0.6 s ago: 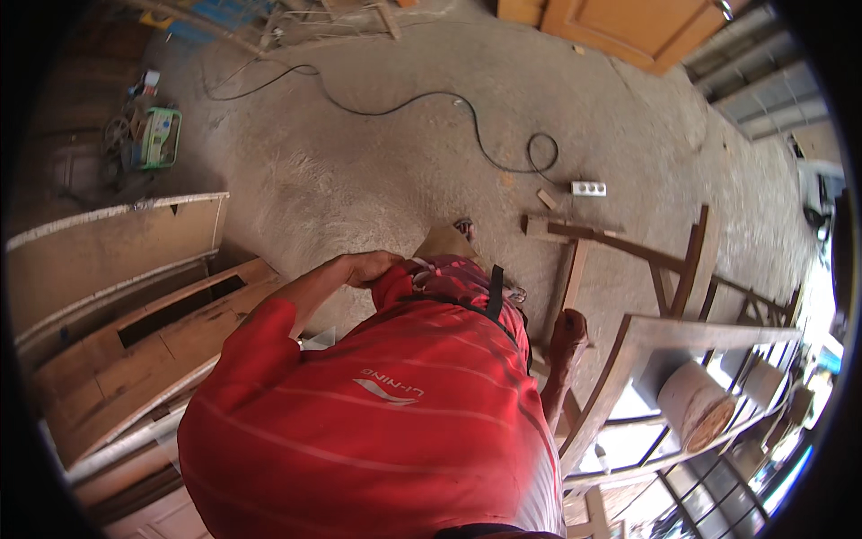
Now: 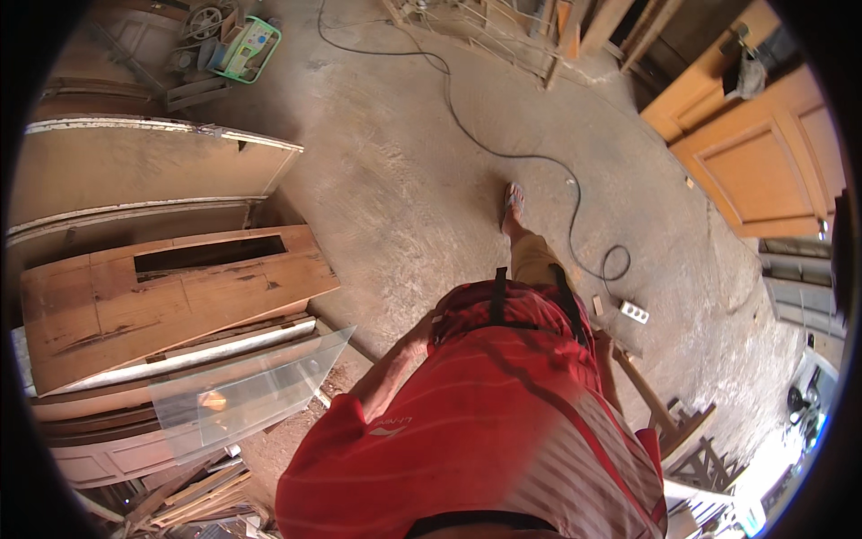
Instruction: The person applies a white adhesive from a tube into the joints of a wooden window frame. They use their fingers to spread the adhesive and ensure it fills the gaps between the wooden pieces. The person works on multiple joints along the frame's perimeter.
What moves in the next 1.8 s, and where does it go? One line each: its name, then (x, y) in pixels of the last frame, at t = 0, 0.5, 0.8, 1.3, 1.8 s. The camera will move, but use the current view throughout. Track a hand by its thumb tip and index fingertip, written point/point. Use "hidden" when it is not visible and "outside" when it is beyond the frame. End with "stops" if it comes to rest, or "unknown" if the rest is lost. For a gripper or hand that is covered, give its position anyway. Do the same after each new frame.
left hand: (459, 319)/(463, 298) (417, 188)/(414, 174) (365, 124)/(366, 116) (279, 99)/(287, 95) (229, 64)/(234, 64)
right hand: (587, 326)/(588, 327) (510, 70)/(512, 72) (461, 53)/(464, 55) (409, 69)/(417, 74) (282, 27)/(288, 27)

